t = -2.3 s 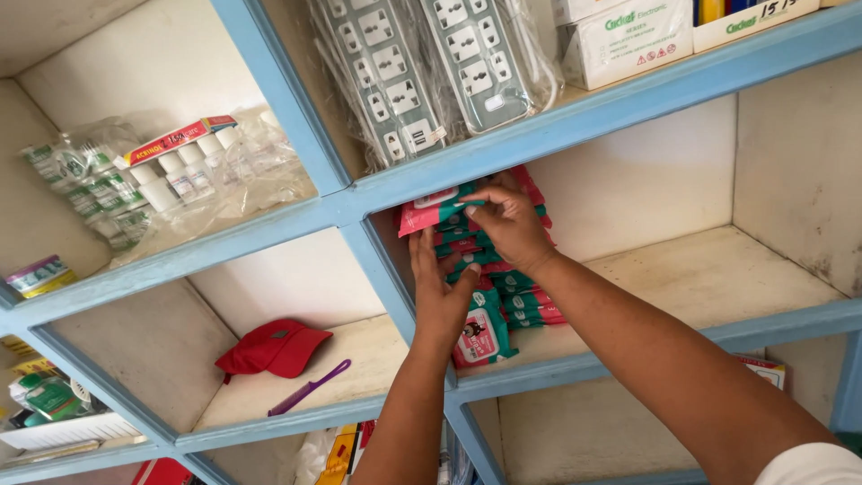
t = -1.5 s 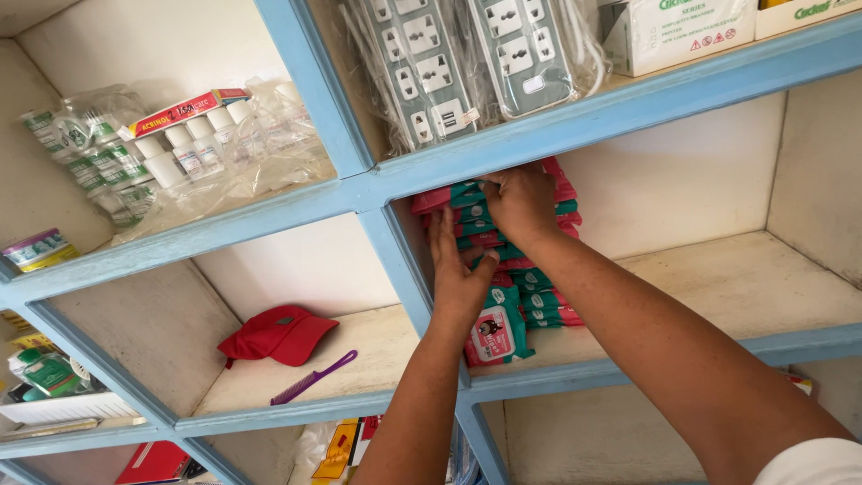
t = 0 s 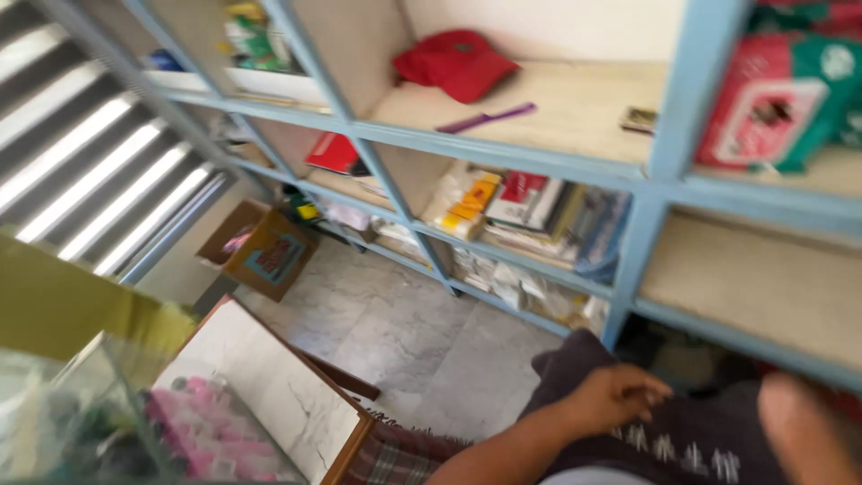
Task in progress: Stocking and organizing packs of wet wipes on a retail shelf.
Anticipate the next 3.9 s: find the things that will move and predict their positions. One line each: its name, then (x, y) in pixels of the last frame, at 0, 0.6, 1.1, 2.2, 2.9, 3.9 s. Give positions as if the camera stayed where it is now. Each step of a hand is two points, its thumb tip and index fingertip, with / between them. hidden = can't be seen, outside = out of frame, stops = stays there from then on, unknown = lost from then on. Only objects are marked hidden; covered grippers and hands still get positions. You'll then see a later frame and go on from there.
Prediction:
left hand: (646, 404)/(664, 399) (586, 419)/(599, 414) (600, 425)/(613, 423) (624, 441)/(641, 442) (641, 452)/(655, 454) (675, 465)/(691, 466)

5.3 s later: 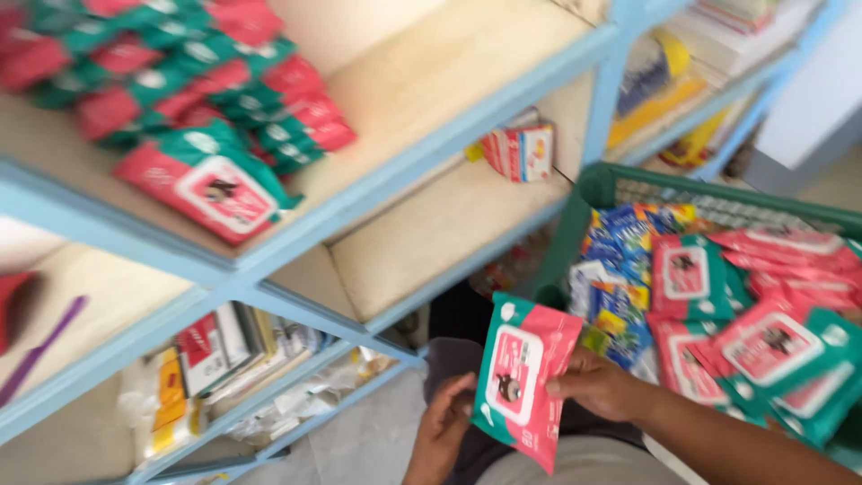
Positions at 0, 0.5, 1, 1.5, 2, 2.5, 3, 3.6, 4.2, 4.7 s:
pink and teal wet wipes pack: (525, 377) (431, 326) (394, 323) (250, 249) (217, 208) (202, 211) (216, 224) stops
pink and teal wet wipes pack: (690, 276) (690, 276) (690, 276) (690, 276) (690, 276) (690, 276) (690, 276) (690, 276) (654, 258) (631, 251)
left hand: (469, 408)/(468, 378) (408, 382)/(398, 355) (386, 370)/(361, 336) (273, 316)/(240, 284) (262, 286)/(208, 246) (274, 298)/(235, 258) (321, 331)/(294, 298) (423, 393)/(431, 370) (444, 411)/(451, 394) (451, 407)/(459, 393)
right hand: (550, 383)/(527, 374) (461, 337)/(441, 340) (405, 323)/(388, 325) (300, 270)/(262, 222) (253, 222)/(223, 185) (240, 227)/(212, 160) (287, 235)/(262, 177) (675, 287)/(675, 258) (644, 279)/(671, 232) (650, 274)/(663, 237)

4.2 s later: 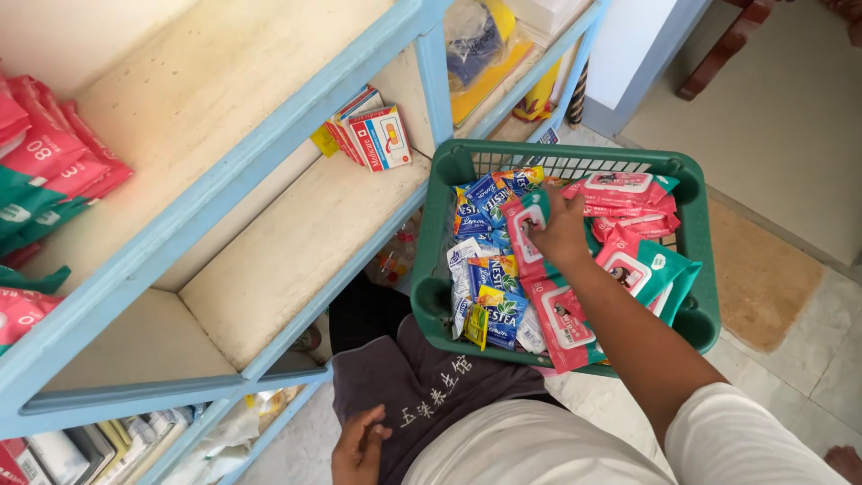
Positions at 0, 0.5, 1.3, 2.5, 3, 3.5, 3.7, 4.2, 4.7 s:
pink and teal wet wipes pack: (536, 233) (522, 220) (135, 148) (128, 172) (126, 166) (102, 161) (101, 162) (104, 158) (58, 146)
left hand: (378, 430)/(380, 409) (384, 420)/(389, 403) (290, 394)/(307, 367) (209, 270)/(187, 234) (207, 232)/(177, 201) (194, 229)/(157, 196) (192, 227)/(157, 198) (184, 231)/(153, 207) (188, 227)/(139, 204)
right hand: (532, 236)/(544, 185) (536, 230)/(538, 192) (171, 159)/(145, 113) (172, 164)/(150, 128) (152, 158)/(145, 125) (179, 173)/(151, 131) (186, 166)/(148, 136) (183, 169)/(157, 153) (155, 144)/(113, 120)

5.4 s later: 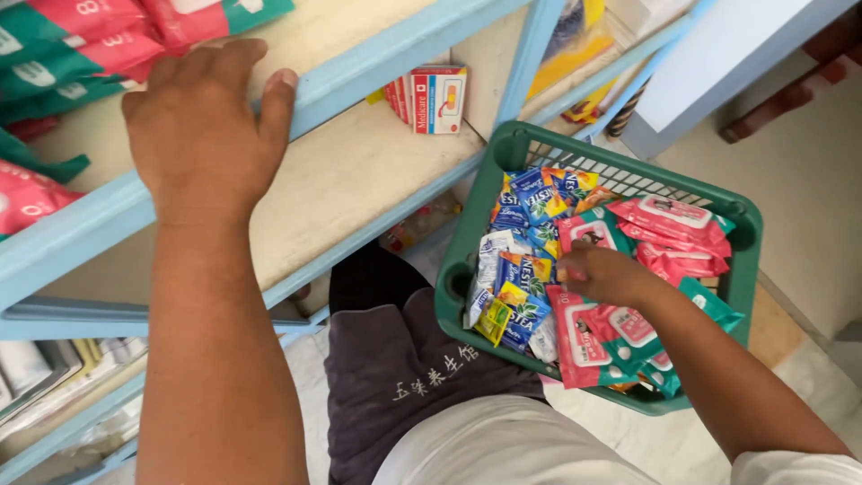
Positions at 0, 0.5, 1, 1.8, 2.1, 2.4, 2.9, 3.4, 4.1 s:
pink and teal wet wipes pack: (587, 337) (588, 331) (502, 241) outside outside outside outside outside outside
left hand: (281, 81)/(251, 47) (290, 69)/(267, 61) (299, 55)/(268, 39) (253, 63)/(227, 20) (245, 56)/(219, 12) (234, 52)/(208, 2) (243, 53)/(225, 25) (241, 82)/(211, 16) (243, 83)/(213, 43)
right hand: (567, 284)/(558, 267) (568, 278)/(564, 273) (558, 182)/(555, 186) outside outside outside (337, 42)/(317, 11) outside (266, 20)/outside

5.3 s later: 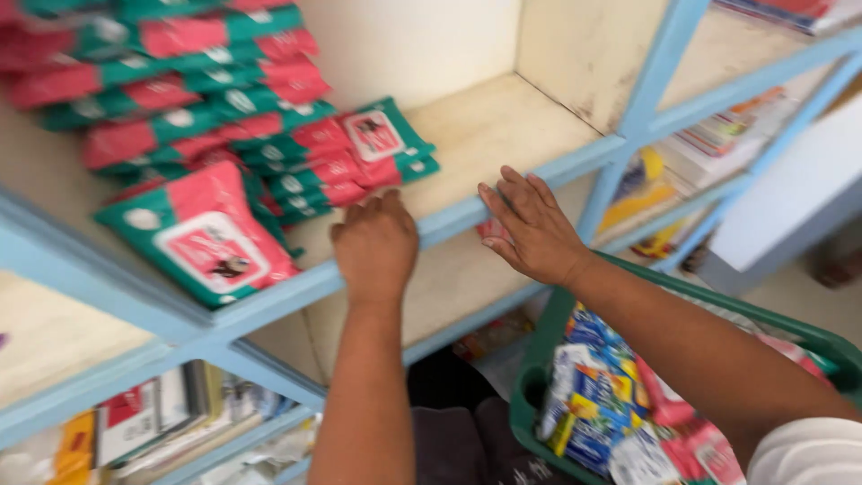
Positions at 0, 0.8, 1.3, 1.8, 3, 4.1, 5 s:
pink and teal wet wipes pack: hidden (667, 362) (650, 355) hidden (589, 170) (419, 155) (422, 141)
left hand: (395, 207)/(393, 207) (388, 211)/(384, 209) (389, 210)/(384, 209) (428, 190)/(422, 180) (429, 208)/(428, 187) (421, 221)/(424, 197) (406, 216)/(415, 183)
right hand: (490, 242)/(483, 191) (658, 355)/(672, 324) (651, 348)/(652, 308) (407, 188)/(399, 187) (559, 177)/(562, 104) (432, 152)/(430, 130) (443, 163)/(448, 145)

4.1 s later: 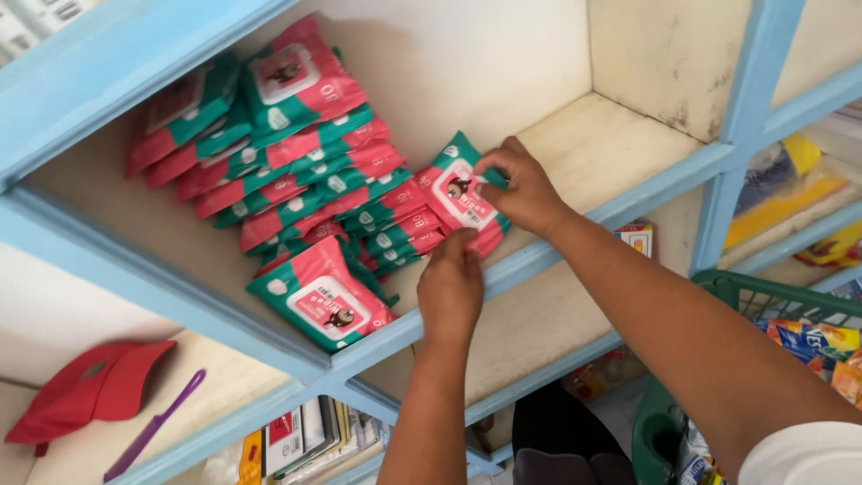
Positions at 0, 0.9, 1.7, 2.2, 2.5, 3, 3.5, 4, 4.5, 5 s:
pink and teal wet wipes pack: (463, 195) (464, 183) (453, 178) (452, 175) (450, 175) (447, 173) (445, 165) (463, 159) stops
left hand: (470, 252)/(472, 231) (457, 248)/(464, 219) (455, 246)/(452, 216) (456, 247)/(451, 218) (455, 245)/(450, 217) (461, 247)/(451, 217) (466, 253)/(457, 229) (465, 240)/(462, 224) (451, 259)/(462, 239) (433, 251)/(445, 240)
right hand: (483, 189)/(479, 169) (494, 197)/(498, 181) (493, 205)/(463, 183) (486, 201)/(455, 189) (480, 214)/(450, 199) (476, 219)/(447, 183) (442, 196)/(430, 186) (534, 233)/(511, 207) outside outside

